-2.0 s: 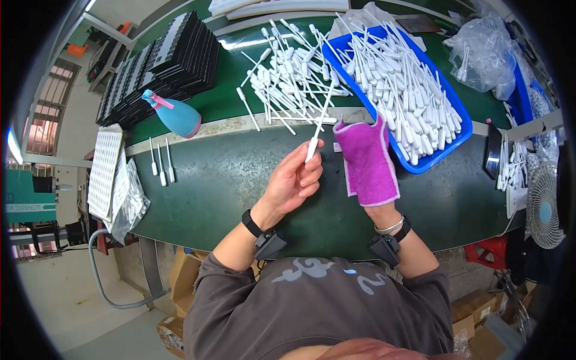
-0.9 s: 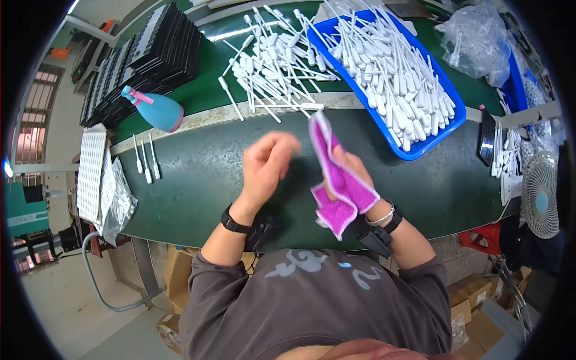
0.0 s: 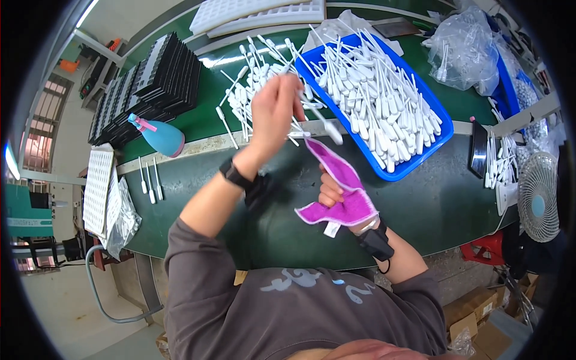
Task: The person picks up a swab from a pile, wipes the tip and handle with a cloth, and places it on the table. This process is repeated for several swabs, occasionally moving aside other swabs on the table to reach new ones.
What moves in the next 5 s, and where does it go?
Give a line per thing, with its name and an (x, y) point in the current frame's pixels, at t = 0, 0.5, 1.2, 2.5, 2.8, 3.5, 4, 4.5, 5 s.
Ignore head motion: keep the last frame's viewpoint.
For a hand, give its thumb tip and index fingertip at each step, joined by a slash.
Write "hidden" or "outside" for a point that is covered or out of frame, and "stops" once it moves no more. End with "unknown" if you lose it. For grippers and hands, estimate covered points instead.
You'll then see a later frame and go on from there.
purple cleaning cloth: (342, 189) (322, 191) (325, 196) (321, 164) (320, 163) (316, 177) (299, 197) (318, 176) (307, 181)
white plastic swab: (320, 117) (300, 59) hidden hidden hidden hidden hidden hidden hidden
white plastic swab: (227, 126) (227, 127) (228, 129) (261, 128) (301, 144) (324, 133) (272, 155) (302, 91) (293, 61)
left hand: (292, 79)/(301, 90) (295, 37)/(293, 48) (217, 119)/(218, 114) (253, 152)/(262, 143) (280, 164)/(290, 157) (300, 192)/(300, 205) (259, 139)/(272, 145) (270, 64)/(283, 71) (284, 58)/(283, 65)
right hand: (336, 172)/(317, 171) (319, 177)/(306, 182) (324, 181)/(319, 190) (336, 140)/(315, 132) (335, 156)/(318, 145) (325, 150)/(307, 155) (292, 169)/(280, 172) (320, 160)/(309, 162) (305, 163)/(294, 171)

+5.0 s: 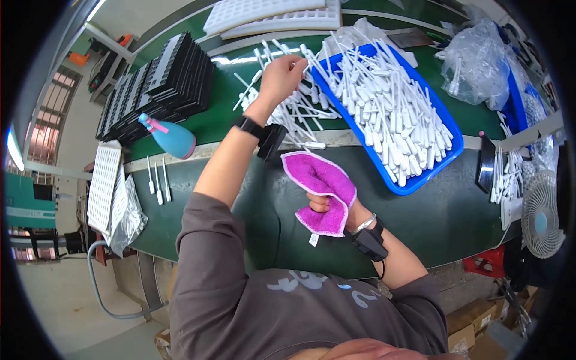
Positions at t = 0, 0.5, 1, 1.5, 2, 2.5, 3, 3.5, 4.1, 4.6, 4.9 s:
purple cleaning cloth: (322, 191) (329, 191) (335, 184) (340, 172) (363, 178) (323, 201) (338, 184) (325, 190) (319, 215) (322, 211) (327, 200)
white plastic swab: (255, 137) (254, 138) (239, 135) (277, 149) (331, 210) (300, 155) (319, 148) (327, 78) hidden hidden hidden
white plastic swab: (301, 144) (301, 144) (301, 144) (301, 144) (301, 144) (301, 144) (301, 144) (301, 144) (316, 147) (254, 144) (267, 152)
left hand: (305, 65)/(303, 72) (245, 136)/(247, 130) (243, 148)/(252, 146) (285, 166)/(293, 166) (326, 208)/(330, 222) (296, 161)/(302, 170) (281, 120)/(295, 122) (319, 53)/(322, 62) (312, 154)/(312, 145) (260, 150)/(256, 135) (269, 161)/(265, 138)
right hand: (322, 172)/(310, 180) (331, 172)/(323, 181) (337, 167)/(328, 173) (351, 154)/(329, 146) (375, 151)/(372, 164) (316, 177)/(309, 168) (327, 176)/(312, 168) (326, 181)/(314, 187) (311, 196)/(300, 199) (315, 198)/(299, 194) (325, 177)/(308, 186)

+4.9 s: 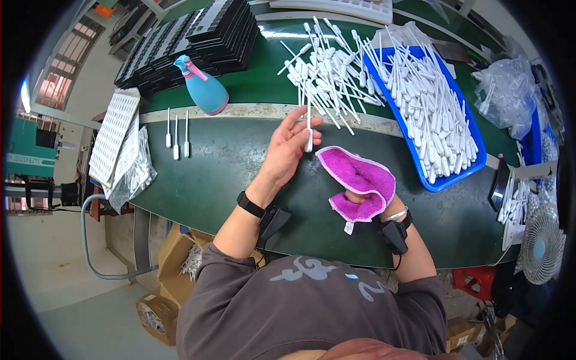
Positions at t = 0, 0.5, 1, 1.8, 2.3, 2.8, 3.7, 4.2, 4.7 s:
purple cleaning cloth: (358, 182) (372, 171) (388, 160) (366, 162) (339, 191) (344, 192) (341, 186) (337, 200) (351, 182)
white plastic swab: (309, 122) (309, 123) (316, 128) (362, 190) hidden hidden (368, 41) hidden hidden
left hand: (309, 131)/(306, 109) (310, 136)/(305, 110) (315, 140)/(315, 114) (362, 191)/(362, 198) (329, 147)/(332, 155) (336, 153)/(337, 158) (360, 17)/(361, 24) (352, 106)/(354, 104) (346, 122)/(350, 112)
right hand: (359, 160)/(342, 165) (376, 155)/(363, 163) (392, 145)/(374, 137) (390, 143)/(373, 139) (341, 167)/(328, 176) (343, 167)/(328, 169) (337, 180)/(330, 185) (329, 171)/(323, 176) (356, 157)/(355, 146)

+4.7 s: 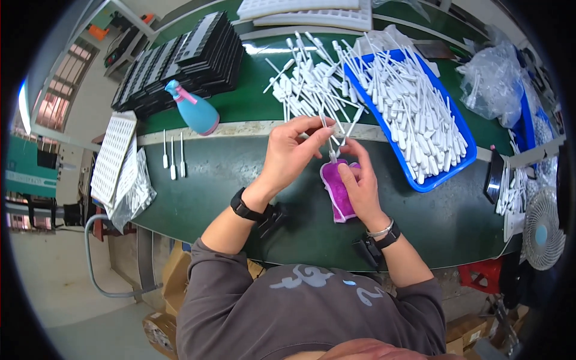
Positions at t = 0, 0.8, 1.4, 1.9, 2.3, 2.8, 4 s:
purple cleaning cloth: (339, 190) (336, 211) (337, 210) (342, 220) (476, 240) (491, 238) (382, 219)
white plastic swab: (328, 138) (311, 160) (312, 161) (313, 162) (499, 203) hidden hidden
left hand: (328, 132)/(332, 123) (299, 144)/(309, 144) unknown
right hand: (343, 165)/(342, 155) (320, 191)/(316, 183) (322, 191)/(318, 182) (322, 193)/(318, 189) (499, 211)/(491, 202) (510, 223)/(508, 218) (396, 198)/(384, 187)

